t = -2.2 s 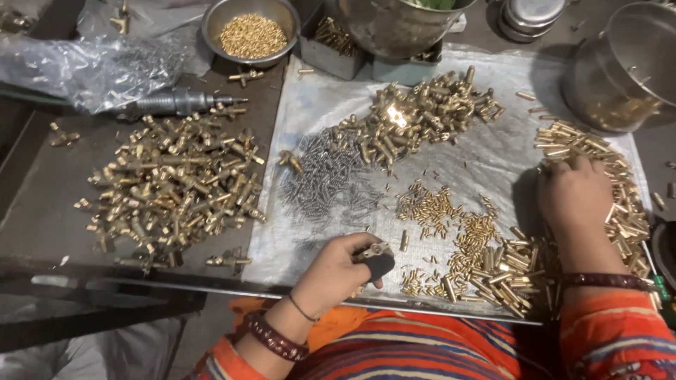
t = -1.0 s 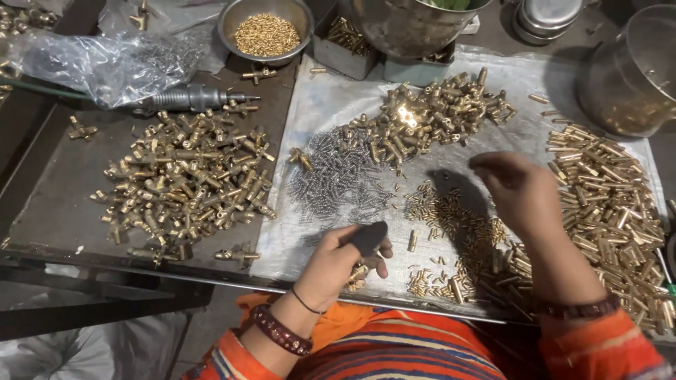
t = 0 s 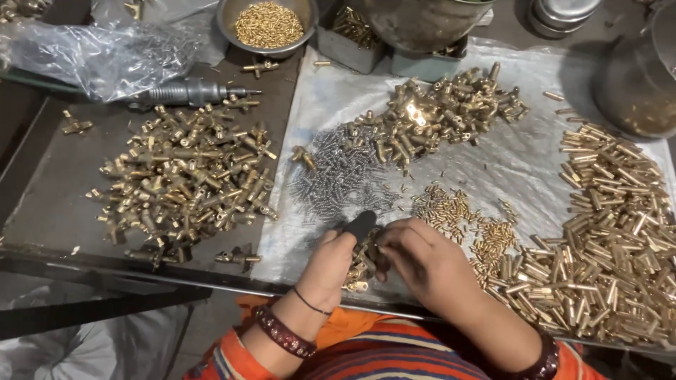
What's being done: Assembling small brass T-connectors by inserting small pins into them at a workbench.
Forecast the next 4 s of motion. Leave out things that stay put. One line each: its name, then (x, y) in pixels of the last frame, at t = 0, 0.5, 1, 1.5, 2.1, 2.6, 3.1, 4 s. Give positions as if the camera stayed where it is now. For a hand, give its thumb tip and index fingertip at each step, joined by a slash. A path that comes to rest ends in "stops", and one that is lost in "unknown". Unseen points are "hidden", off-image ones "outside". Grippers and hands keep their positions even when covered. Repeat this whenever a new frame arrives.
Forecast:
handful of brass T-connectors: (361, 268) (366, 273) (271, 212) (163, 144) stops
brass T-connector: hidden hidden hidden hidden (449, 185) (374, 238) (384, 248) (386, 244)
left hand: (360, 229)/(381, 237) (375, 233)/(388, 246) (218, 149)/(193, 124) (393, 273)/(406, 255) (378, 228)/(395, 226) (380, 256)/(390, 238) (382, 269)/(401, 251) (389, 264)/(405, 242)
right hand: (389, 252)/(386, 240) (387, 258)/(391, 246) (447, 192)/(448, 182) (474, 133)/(484, 126) (437, 193)/(443, 181) (441, 235)/(438, 211) (446, 215)/(445, 200) (443, 234)/(435, 216)

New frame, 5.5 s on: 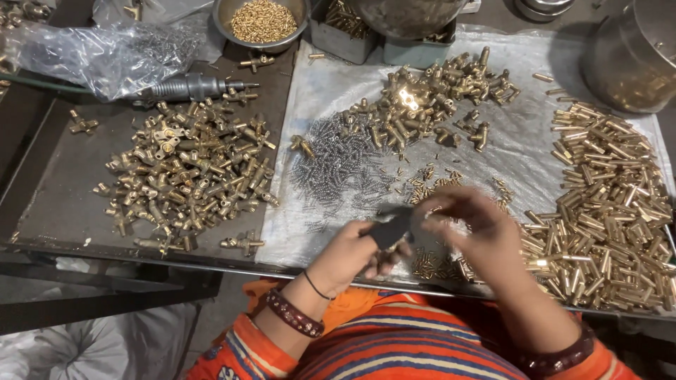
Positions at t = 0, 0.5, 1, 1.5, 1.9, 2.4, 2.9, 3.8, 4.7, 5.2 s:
brass T-connector: (387, 249) (373, 233) (371, 244) (378, 245) hidden hidden hidden hidden hidden hidden
brass T-connector: (480, 136) (480, 136) (480, 136) (480, 136) (475, 150) (387, 232) (393, 248) (395, 238) (401, 246) (381, 243)
left hand: (393, 231)/(403, 251) (371, 200)/(386, 238) (366, 215)/(375, 230) (378, 214)/(391, 236) (378, 233)/(394, 224) (391, 254)/(399, 243) (397, 268)/(410, 257) (393, 261)/(411, 241) (400, 266)/(415, 256) (383, 218)/(395, 238)
right hand: (430, 227)/(431, 199) (440, 250)/(441, 240) (384, 239)/(383, 229) (402, 221)/(406, 212) (471, 154)/(474, 139) (446, 226)/(447, 208) (413, 255)/(410, 242) (521, 191)/(521, 182) (418, 235)/(412, 231) (435, 236)/(431, 222)

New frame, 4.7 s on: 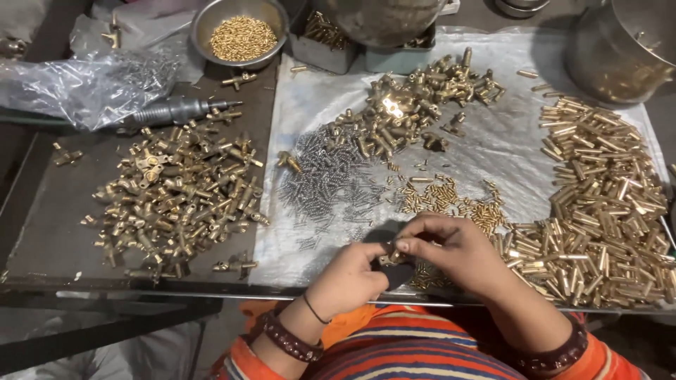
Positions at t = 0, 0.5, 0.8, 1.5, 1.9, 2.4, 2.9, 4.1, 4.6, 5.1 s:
brass T-connector: (390, 258) (367, 258) (364, 253) (364, 266) hidden hidden hidden hidden hidden hidden
brass T-connector: (435, 142) (435, 142) (435, 142) (435, 142) (436, 147) (363, 229) (365, 253) (374, 246) (384, 253) (382, 254)
left hand: (392, 277)/(406, 265) (370, 231)/(383, 249) (365, 228)/(380, 251) (371, 233)/(385, 250) (379, 245)/(378, 228) (372, 248)/(380, 234) (384, 263)/(391, 246) (381, 261)/(393, 247) (392, 266)/(400, 255) (392, 266)/(399, 249)
right hand: (405, 246)/(399, 242) (424, 244)/(419, 230) (403, 249)/(405, 238) (397, 248)/(396, 237) (439, 160)/(446, 143) (393, 185)/(394, 171) (386, 252)/(382, 238) unknown

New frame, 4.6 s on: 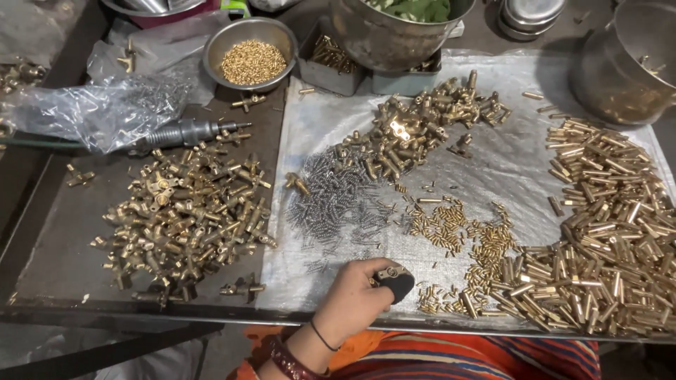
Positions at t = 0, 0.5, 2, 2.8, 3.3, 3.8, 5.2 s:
brass T-connector: (390, 272) (388, 273) (384, 280) (376, 274) (382, 274) (387, 274) (371, 285)
left hand: (398, 286)/(406, 275) (398, 286)/(405, 268) (396, 289)/(407, 288) (372, 251)/(397, 258) (388, 273)/(397, 273) (391, 290)/(403, 278) (384, 256)/(395, 274)

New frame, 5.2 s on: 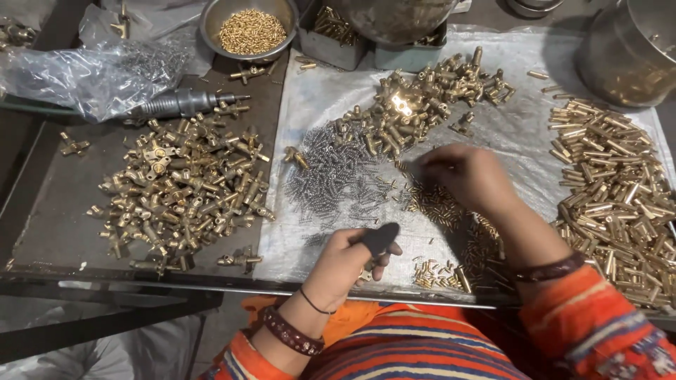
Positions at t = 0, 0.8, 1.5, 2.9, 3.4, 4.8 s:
brass T-connector: (463, 123) (463, 123) (463, 123) (362, 224) (386, 231) (390, 248)
left hand: (386, 234)/(396, 252) (360, 218)/(376, 237) (369, 229)/(379, 247) (377, 233)/(382, 212) (394, 244)/(398, 230) (398, 262)/(399, 250)
right hand: (430, 172)/(424, 161) (380, 243)/(379, 231) (383, 260)/(384, 250) (400, 212)/(390, 184) (411, 213)/(404, 193) (549, 216)/(563, 205)

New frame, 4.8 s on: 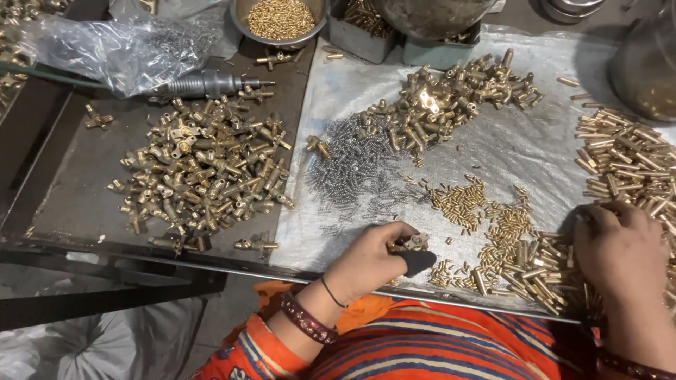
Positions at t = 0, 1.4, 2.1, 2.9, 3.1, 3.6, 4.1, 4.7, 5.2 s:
brass T-connector: (412, 244) (398, 230) (402, 244) (412, 255) (411, 253) (410, 251) (399, 240) (394, 239) (396, 250)
left hand: (422, 258)/(423, 246) (415, 244)/(420, 231) (425, 256)/(432, 248) (412, 229)/(427, 245) (409, 224)/(423, 246) (410, 218)/(428, 242) (403, 214)/(413, 244) (387, 213)/(406, 224) (399, 221)/(411, 241)
right hand: (579, 224)/(595, 214) (441, 226)/(438, 204) (426, 247)/(431, 231) (425, 244)/(426, 240) (424, 246)/(427, 240) (426, 243)/(417, 240) (456, 185)/(441, 172) (415, 239)/(416, 226) (411, 247)/(418, 237)

